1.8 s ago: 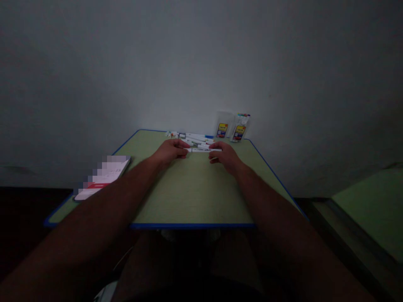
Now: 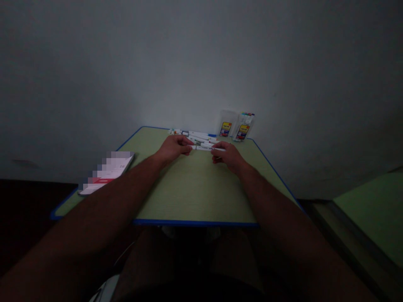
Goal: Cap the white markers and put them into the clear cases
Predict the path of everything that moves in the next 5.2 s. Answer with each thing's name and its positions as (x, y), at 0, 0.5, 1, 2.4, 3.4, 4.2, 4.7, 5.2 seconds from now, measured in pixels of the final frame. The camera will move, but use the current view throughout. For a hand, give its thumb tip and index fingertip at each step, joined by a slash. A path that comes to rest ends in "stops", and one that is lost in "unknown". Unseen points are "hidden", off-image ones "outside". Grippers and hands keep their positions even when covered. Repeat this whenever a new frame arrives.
left hand: (193, 150)/(192, 145) (193, 150)/(193, 146) (193, 148)/(193, 146) (193, 150)/(193, 147) (192, 149)/(191, 152) (193, 149)/(188, 155) (192, 151)/(191, 156) (195, 152)/(192, 157)

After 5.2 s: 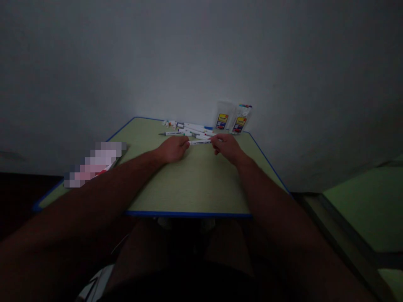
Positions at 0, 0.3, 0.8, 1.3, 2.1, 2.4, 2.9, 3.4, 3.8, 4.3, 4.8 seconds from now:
white marker with black end: (205, 141) (205, 141) (203, 140) (202, 140) (207, 144) (213, 142) (216, 143) (238, 124) (262, 99) (258, 103) (254, 106)
white marker cap with black end: (190, 143) (190, 142) (186, 140) (185, 139) (194, 134) (211, 126) (224, 128) (253, 110) (277, 85) (270, 89) (264, 92)
left hand: (190, 144)/(187, 149) (189, 143)/(186, 148) (188, 143)/(185, 145) (187, 141)/(185, 144) (191, 143)/(191, 138) (191, 150)/(191, 142) (191, 155)/(192, 145) stops
right hand: (210, 139)/(210, 143) (209, 139)/(209, 144) (209, 139)/(209, 141) (214, 132)/(210, 137) (206, 145)/(207, 146) (209, 141)/(209, 132) (216, 134)/(224, 123) (252, 107)/(256, 105) (280, 79)/(283, 73) unknown

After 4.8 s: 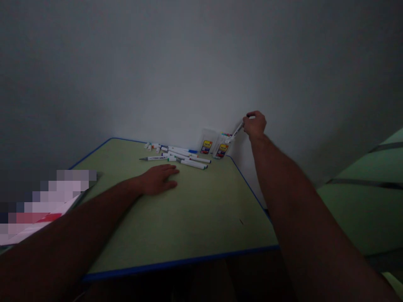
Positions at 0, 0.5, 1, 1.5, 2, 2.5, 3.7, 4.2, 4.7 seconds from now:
white marker with black end: (234, 135) (232, 137) (229, 143) (227, 145) (227, 145) (227, 146) hidden hidden hidden
white marker cap with black end: (242, 125) (237, 126) (233, 133) hidden hidden hidden hidden hidden hidden

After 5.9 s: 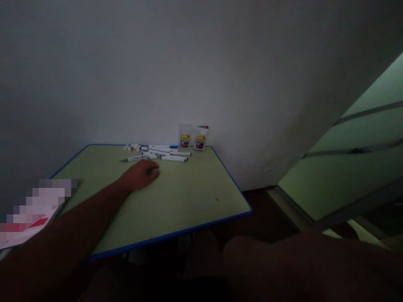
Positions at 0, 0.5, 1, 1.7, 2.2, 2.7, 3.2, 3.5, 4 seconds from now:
left hand: (159, 172)/(159, 169) (157, 172)/(155, 169) (155, 171)/(151, 170) (151, 170)/(150, 171) (152, 168)/(151, 171) (154, 171)/(153, 172) (153, 168)/(153, 170) (154, 166)/(153, 169) (153, 165)/(153, 168)

